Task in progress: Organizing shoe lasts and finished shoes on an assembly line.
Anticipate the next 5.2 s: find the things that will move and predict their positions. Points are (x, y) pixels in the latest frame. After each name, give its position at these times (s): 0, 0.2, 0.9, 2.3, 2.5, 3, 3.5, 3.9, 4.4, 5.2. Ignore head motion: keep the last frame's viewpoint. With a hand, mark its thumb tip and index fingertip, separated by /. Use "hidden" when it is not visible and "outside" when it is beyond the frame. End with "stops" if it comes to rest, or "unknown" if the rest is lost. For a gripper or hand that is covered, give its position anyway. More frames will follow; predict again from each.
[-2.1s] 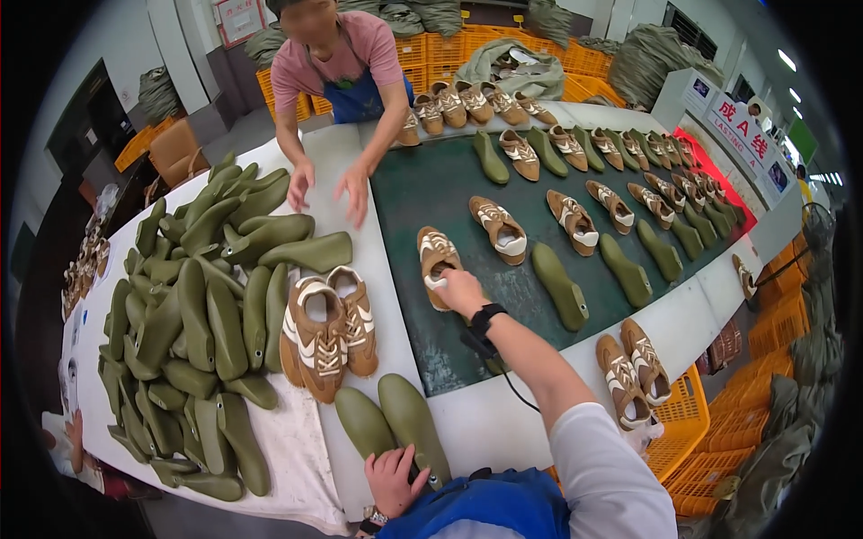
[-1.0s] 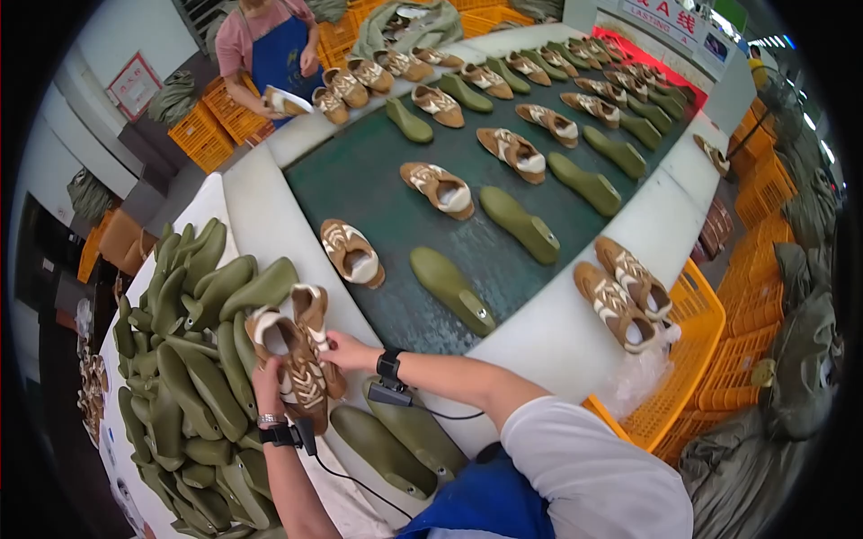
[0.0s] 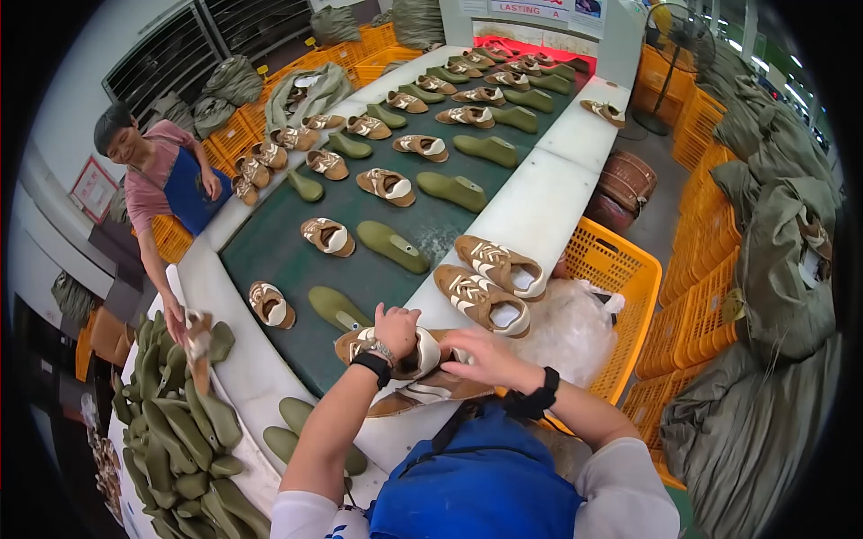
brown and white sneaker: (391, 350) (391, 352) (400, 341) (301, 329) (319, 324) (319, 345) (420, 291) stops
green shoe last: (225, 466) (225, 466) (225, 466) (225, 466) (225, 466) (225, 466) (225, 466) (225, 466) (226, 462) (263, 462)
green shoe last: (302, 416) (302, 416) (302, 416) (302, 416) (302, 416) (302, 416) (302, 416) (302, 416) (325, 427) (317, 430)
left hand: (411, 335)/(416, 317) (405, 346)/(396, 319) (380, 413)/(375, 416) (377, 363)/(386, 371) (330, 416)/(331, 407) (329, 455)/(303, 456) (330, 457)/(308, 454) (243, 507)/(225, 505) (235, 458)/(236, 457) (229, 452)/(239, 453)
right hand: (445, 372)/(436, 345) (425, 356)/(417, 326) (430, 332)/(413, 318) (343, 329)/(334, 323) (342, 339)/(340, 337) (375, 373)/(372, 356) (431, 332)/(424, 285) (336, 425)/(320, 406) (338, 448)/(322, 438) (332, 451)/(315, 441)

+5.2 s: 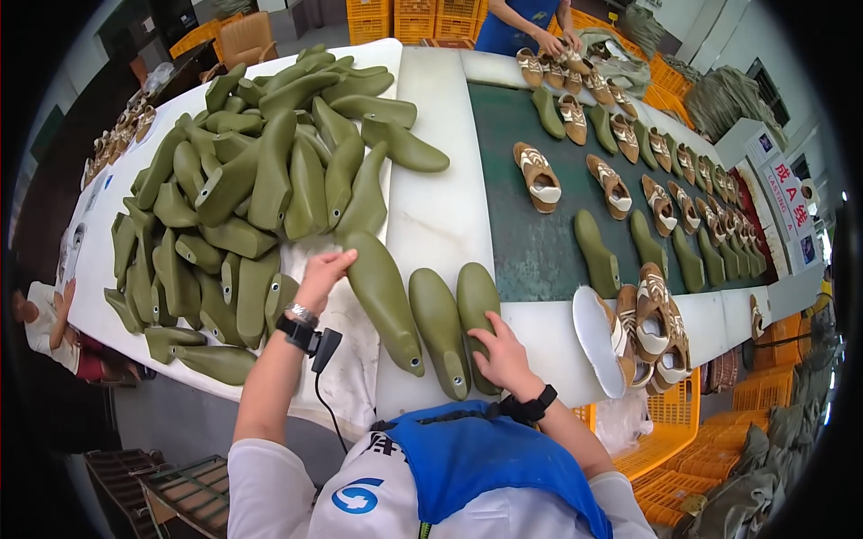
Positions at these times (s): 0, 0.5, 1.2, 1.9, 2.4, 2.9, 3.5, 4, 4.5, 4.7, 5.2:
green shoe last: (382, 299) (394, 316) (413, 305) stops
green shoe last: (364, 195) (364, 195) (373, 183) (363, 214) (368, 295) stops
green shoe last: (279, 305) (279, 305) (279, 305) (279, 305) (279, 305) (294, 311) (320, 319) (312, 308) (319, 310) (311, 298) (323, 304)
left hand: (349, 253)/(354, 263) (399, 332)/(380, 313) (384, 233)/(370, 197) (366, 266)/(333, 222) (352, 305)/(348, 293) (298, 304)/(286, 292) (310, 351)/(317, 334) (316, 349)/(282, 320) (341, 350)/(308, 323) (324, 344)/(289, 318) (331, 352)/(298, 313)
right hand: (477, 354)/(472, 333) (509, 345)/(503, 331) (481, 350)/(489, 327) (481, 341)/(489, 319) stops

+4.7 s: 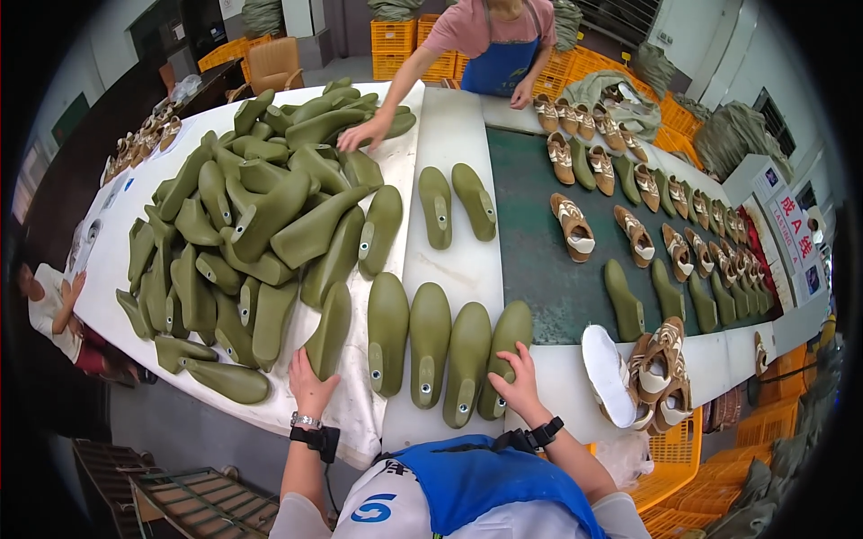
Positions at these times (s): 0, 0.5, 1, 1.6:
green shoe last: (329, 331) (342, 339) (353, 352) (353, 352)
green shoe last: (380, 230) (380, 230) (380, 230) (412, 210)
left hand: (337, 376)/(303, 348) (343, 385)/(313, 345) (352, 334)/(337, 305) (420, 241)/(404, 239)

